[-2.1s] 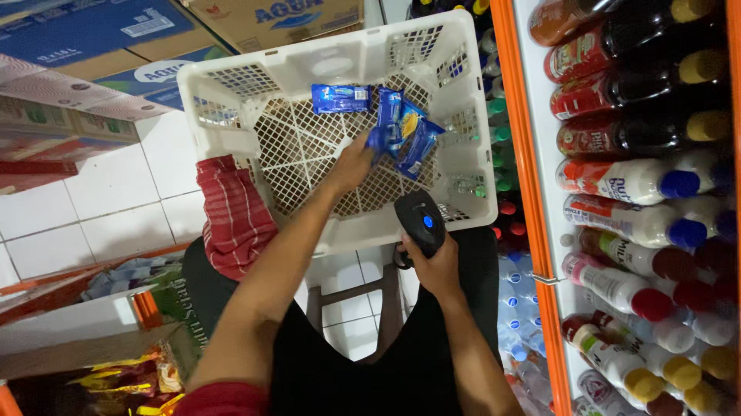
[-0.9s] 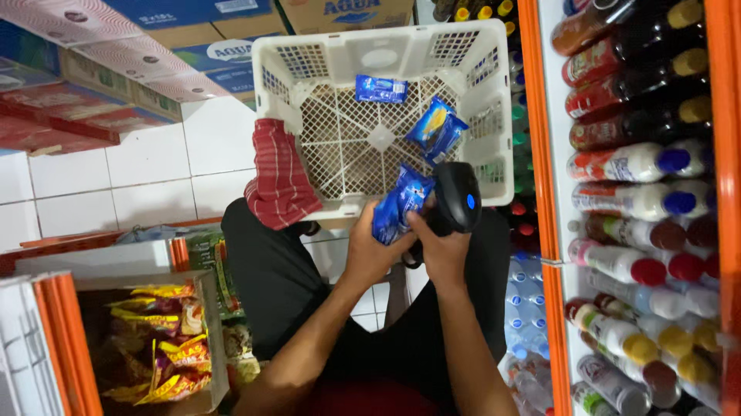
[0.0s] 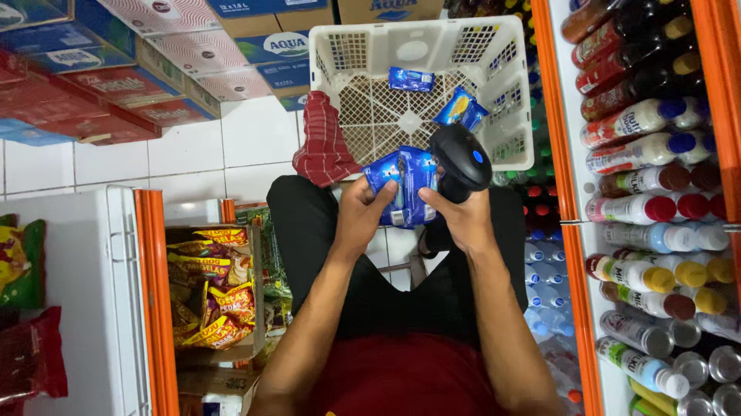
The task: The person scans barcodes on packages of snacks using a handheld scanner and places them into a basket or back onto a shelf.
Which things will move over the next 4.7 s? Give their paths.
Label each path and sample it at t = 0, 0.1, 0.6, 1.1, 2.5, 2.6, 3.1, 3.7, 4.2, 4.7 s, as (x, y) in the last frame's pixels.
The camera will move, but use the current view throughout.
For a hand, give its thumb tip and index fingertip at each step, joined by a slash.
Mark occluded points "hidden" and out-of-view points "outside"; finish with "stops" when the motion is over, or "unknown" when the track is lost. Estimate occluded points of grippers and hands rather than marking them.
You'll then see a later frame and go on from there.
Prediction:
black handheld barcode scanner: (460, 162) (461, 159) (441, 157) (475, 157) (454, 198) (453, 198) (481, 162) (490, 154) (460, 173) (470, 162)
blue snack packet: (384, 185) (384, 187) (389, 186) (375, 188) (365, 178) (365, 178) (386, 190) (398, 180) (393, 170) (401, 185)
blue snack packet: (417, 183) (418, 182) (415, 196) (411, 179) (398, 162) (399, 162) (422, 177) (430, 162) (407, 156) (386, 162)
left hand: (393, 182)/(400, 174) (392, 184)/(399, 173) (392, 195)/(401, 185) (377, 195)/(381, 184) (358, 180)/(367, 172) (359, 180)/(370, 172) (378, 190)/(388, 178) (395, 185)/(399, 172) (384, 175)/(378, 157) (396, 184)/(383, 159)
right hand: (420, 193)/(438, 159) (421, 191)/(441, 157) (418, 193)/(427, 163) (439, 183)/(458, 158) (434, 214)/(433, 213) (433, 215)/(433, 215) (436, 183)/(453, 157) (446, 174)/(470, 144) (422, 196)/(436, 176) (436, 186)/(445, 178)

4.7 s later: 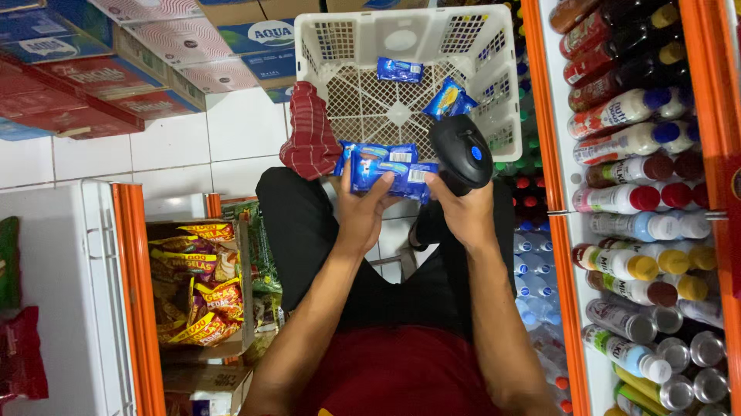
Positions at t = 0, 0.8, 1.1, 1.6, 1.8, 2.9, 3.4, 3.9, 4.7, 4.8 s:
black handheld barcode scanner: (461, 155) (442, 203) (439, 205) (474, 184) (506, 189) (610, 140) (681, 230) outside outside outside
blue snack packet: (393, 178) (382, 172) (381, 172) (411, 196) (435, 194) (543, 143) (604, 216) outside outside outside
blue snack packet: (377, 155) (364, 152) (363, 152) (401, 170) (425, 169) (575, 130) (628, 223) outside outside outside
left hand: (387, 176)/(374, 152) (381, 173)/(364, 163) (382, 175)/(365, 165) (416, 197)/(361, 147) (445, 197)/(386, 139) (548, 189)/(566, 142) (621, 220)/(636, 184) outside outside outside
right hand: (427, 179)/(436, 171) (423, 221)/(422, 217) (422, 222)/(420, 217) (435, 202)/(457, 173) (473, 199)/(482, 186) (559, 148)/(573, 133) (617, 226)/(670, 205) outside outside outside

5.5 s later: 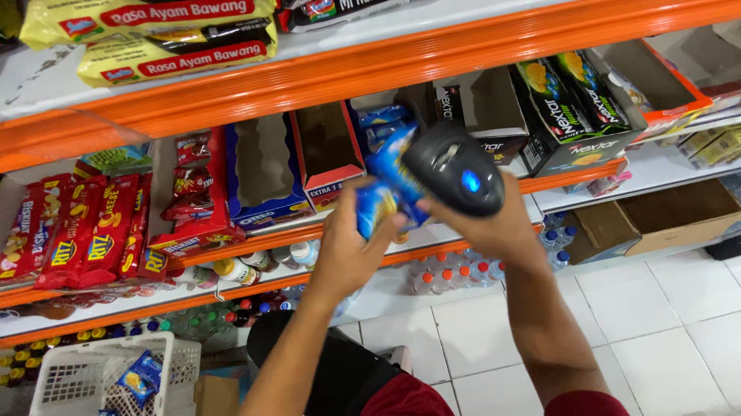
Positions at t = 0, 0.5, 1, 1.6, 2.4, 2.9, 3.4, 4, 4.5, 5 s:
black handheld barcode scanner: (454, 169) (444, 170) (439, 179) (458, 174) (491, 177) (462, 241) (479, 351) outside outside outside
blue snack packet: (374, 209) (419, 250) (411, 262) (418, 216) (432, 254) (403, 276) (405, 364) outside outside outside
blue snack packet: (399, 168) (404, 172) (418, 205) (424, 212) (433, 219) (401, 238) (398, 320) outside outside outside
blue cardboard snack display box: (390, 129) (418, 183) (436, 182) (424, 180) (413, 190) (404, 213) (396, 299) outside outside outside
left hand: (403, 215)/(374, 181) (421, 262)/(426, 236) (420, 270)/(424, 246) (438, 233)/(427, 208) (439, 248)/(436, 222) (376, 279)/(361, 237) (380, 393)/(336, 303) outside outside outside
right hand: (423, 213)/(433, 176) (449, 198)/(455, 157) (477, 199)/(454, 167) (462, 206)/(458, 173) (456, 211)/(463, 186) (430, 266)/(445, 233) (433, 374)/(447, 324) outside outside outside

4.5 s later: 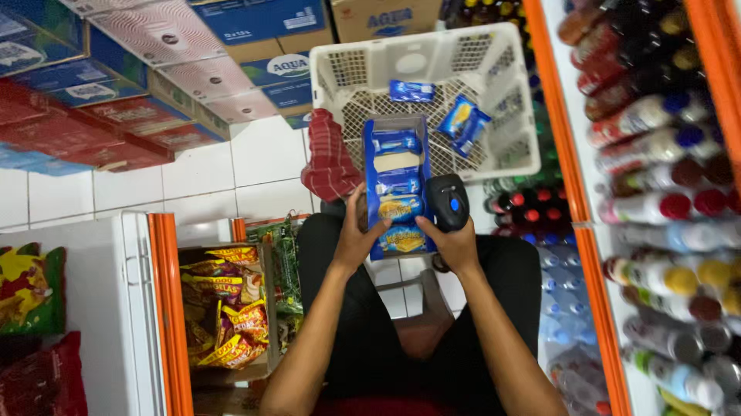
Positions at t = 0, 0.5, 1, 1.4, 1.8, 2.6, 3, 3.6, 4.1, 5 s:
black handheld barcode scanner: (447, 203) (404, 115) (420, 116) (446, 115) (452, 103) (447, 198) (467, 226) (473, 244) (493, 246) (433, 278)
blue snack packet: (404, 240) (377, 163) (367, 171) stops
blue snack packet: (399, 209) (372, 139) (365, 153) stops
blue snack packet: (457, 117) (457, 117) (457, 117) (464, 120) (446, 131) (410, 205) (424, 235) (417, 240) (424, 219) (412, 212)
blue cardboard snack display box: (397, 185) (370, 125) (367, 125) (363, 138) stops
left hand: (390, 222)/(367, 184) (346, 160)/(343, 147) (386, 156)/(385, 143) (404, 171)/(403, 160) (394, 192)/(405, 181) (405, 209)/(408, 200) (422, 252)/(416, 231) (406, 267)/(410, 245) (398, 256)/(402, 253) (384, 239)/(388, 242)
right hand: (419, 220)/(428, 202) (385, 140)/(394, 120) (412, 131)/(414, 121) (433, 130)/(456, 120) (439, 125)/(448, 115) (424, 208)/(431, 195) (437, 236)/(446, 220) (441, 251)/(447, 237) (469, 245)/(478, 238) (415, 296)/(426, 279)

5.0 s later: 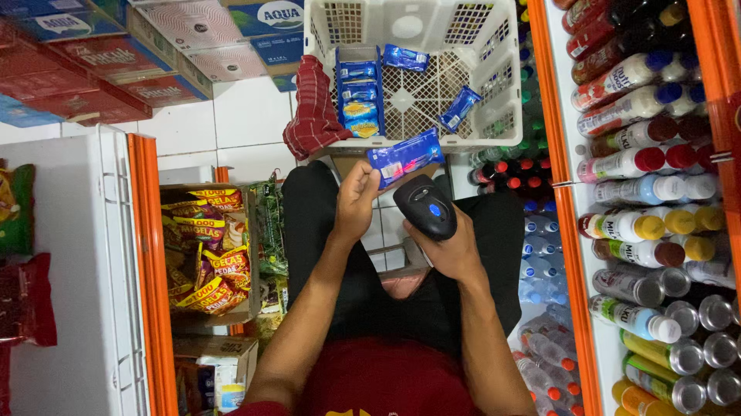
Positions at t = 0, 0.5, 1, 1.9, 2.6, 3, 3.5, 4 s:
black handheld barcode scanner: (425, 208) (416, 207) (441, 151) (439, 92) (436, 91) (505, 98) (504, 104) (452, 96)
blue snack packet: (405, 157) (407, 159) (410, 158) (355, 67) (356, 61) stops
blue snack packet: (460, 107) (460, 107) (460, 107) (460, 107) (460, 107) (460, 107) (449, 106) (415, 89)
left hand: (377, 175)/(382, 178) (376, 174)/(382, 182) (391, 193)/(383, 191) (350, 84)/(354, 74) (354, 85)/(352, 67) (443, 106)/(434, 92) (441, 121)/(436, 116) (414, 111)/(407, 100)
right hand: (406, 225)/(417, 210) (401, 222)/(412, 206) (428, 150)/(427, 144) (431, 91)/(426, 95) (431, 94)/(425, 96) (511, 94)/(492, 97) (505, 101)/(492, 102) (430, 114)/(443, 91)

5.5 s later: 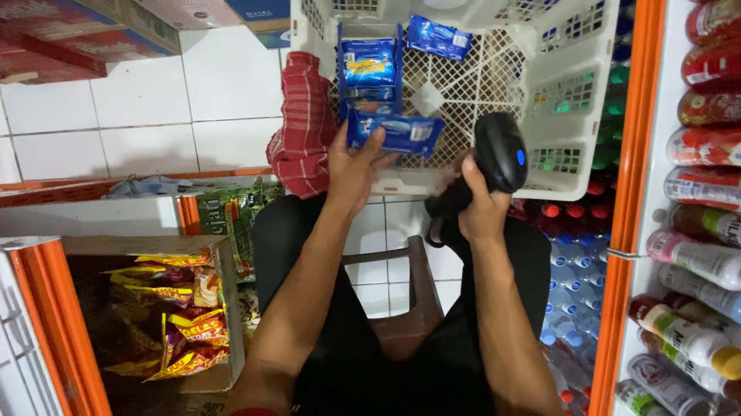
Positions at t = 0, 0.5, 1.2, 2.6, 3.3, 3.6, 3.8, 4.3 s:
black handheld barcode scanner: (496, 158) (449, 172) (435, 95) (378, 101) (394, 118) (410, 99) (416, 98) (514, 102)
blue snack packet: (395, 132) (386, 126) (380, 123) (360, 120) (366, 120) (384, 123) (381, 120) (344, 102)
left hand: (380, 132)/(375, 109) (372, 127)/(369, 103) (372, 145)/(361, 109) (371, 139)/(355, 113) (348, 138)/(350, 112) (365, 127)/(371, 111) (363, 124)/(366, 104) (432, 73)/(433, 50)
right hand: (466, 164)/(477, 146) (425, 190)/(429, 181) (410, 118)/(415, 111) (389, 125)/(397, 89) (412, 149)/(410, 111) (408, 126)/(415, 93) (414, 122)/(422, 96) (497, 109)/(491, 107)

